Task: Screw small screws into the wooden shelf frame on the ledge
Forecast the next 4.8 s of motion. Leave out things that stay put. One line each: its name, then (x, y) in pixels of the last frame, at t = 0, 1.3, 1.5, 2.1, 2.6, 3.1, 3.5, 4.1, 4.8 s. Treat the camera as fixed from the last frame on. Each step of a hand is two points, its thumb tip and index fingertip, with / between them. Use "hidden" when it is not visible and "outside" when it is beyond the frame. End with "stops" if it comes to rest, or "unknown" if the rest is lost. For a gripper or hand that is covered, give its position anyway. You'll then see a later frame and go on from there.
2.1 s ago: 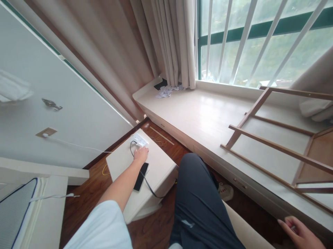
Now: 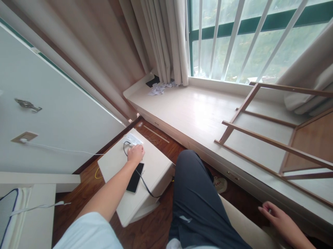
wooden shelf frame: (306, 145) (306, 145) (306, 145) (306, 145) (306, 145) (306, 145) (330, 131) (323, 140) (323, 143)
left hand: (142, 150)/(143, 151) (279, 177)/(273, 178) (285, 177)/(279, 180) (269, 169)/(272, 166) (271, 166)/(276, 165) (271, 169)/(282, 166) (270, 170)/(283, 167) (266, 178)/(278, 177) (267, 184)/(274, 185)
right hand: (258, 207)/(268, 215) (277, 182)/(276, 186) (278, 181)/(276, 183) (276, 176)/(275, 178) (277, 174)/(277, 176) (279, 173)/(283, 170) (281, 173)/(279, 170) (276, 182)/(276, 178) (278, 186)/(274, 181)

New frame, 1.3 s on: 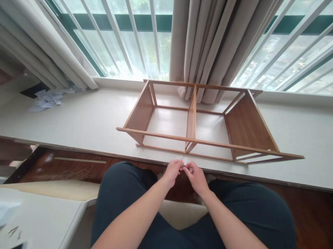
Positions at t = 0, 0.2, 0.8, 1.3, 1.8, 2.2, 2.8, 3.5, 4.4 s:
wooden shelf frame: (192, 118) (192, 118) (192, 118) (192, 118) (192, 118) (193, 118) (191, 125) stops
left hand: (184, 163)/(182, 166) (186, 161)/(185, 165) (179, 158)/(181, 154) (180, 155)/(184, 151) (181, 157)/(187, 150) (181, 158)/(187, 151) (179, 167)/(186, 161) (180, 174)/(184, 171) (186, 168)/(187, 169)
right hand: (183, 168)/(185, 171) (185, 166)/(186, 167) (186, 159)/(187, 161) (187, 157)/(188, 158) (188, 156)/(190, 151) (188, 155)/(188, 153) (187, 165)/(188, 161) (188, 167)/(188, 163) (190, 167)/(188, 165)

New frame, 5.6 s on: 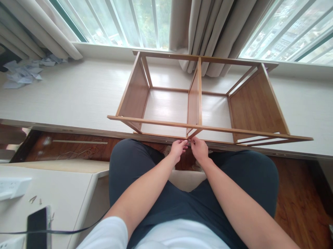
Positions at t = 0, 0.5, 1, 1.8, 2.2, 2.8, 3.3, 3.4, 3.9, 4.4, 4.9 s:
small metal hex key: hidden hidden hidden hidden (187, 153) (188, 150) (187, 146) stops
left hand: (189, 140)/(187, 142) (189, 141)/(188, 142) (189, 141)/(188, 143) (187, 142)/(186, 144) (190, 150)/(190, 155) (189, 145)/(190, 145) (190, 142)/(190, 144) stops
right hand: (192, 140)/(190, 139) (191, 141)/(189, 138) (191, 140)/(189, 137) (201, 144)/(197, 141) (191, 147)/(186, 146) (189, 151)/(191, 157) (188, 150)/(189, 155) (188, 150)/(189, 155) (186, 149)/(188, 154) (187, 149)/(187, 153) (189, 148)/(188, 152)

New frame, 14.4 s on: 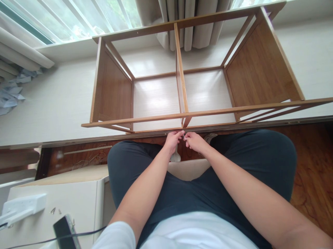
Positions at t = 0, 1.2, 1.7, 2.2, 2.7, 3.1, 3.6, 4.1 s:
right hand: (187, 141)/(184, 141) (185, 139)/(185, 141) (184, 140)/(184, 142) (183, 141)/(183, 142) (183, 141)/(184, 142) (183, 141)/(183, 142) (180, 142)/(182, 142) (180, 140)/(183, 143)

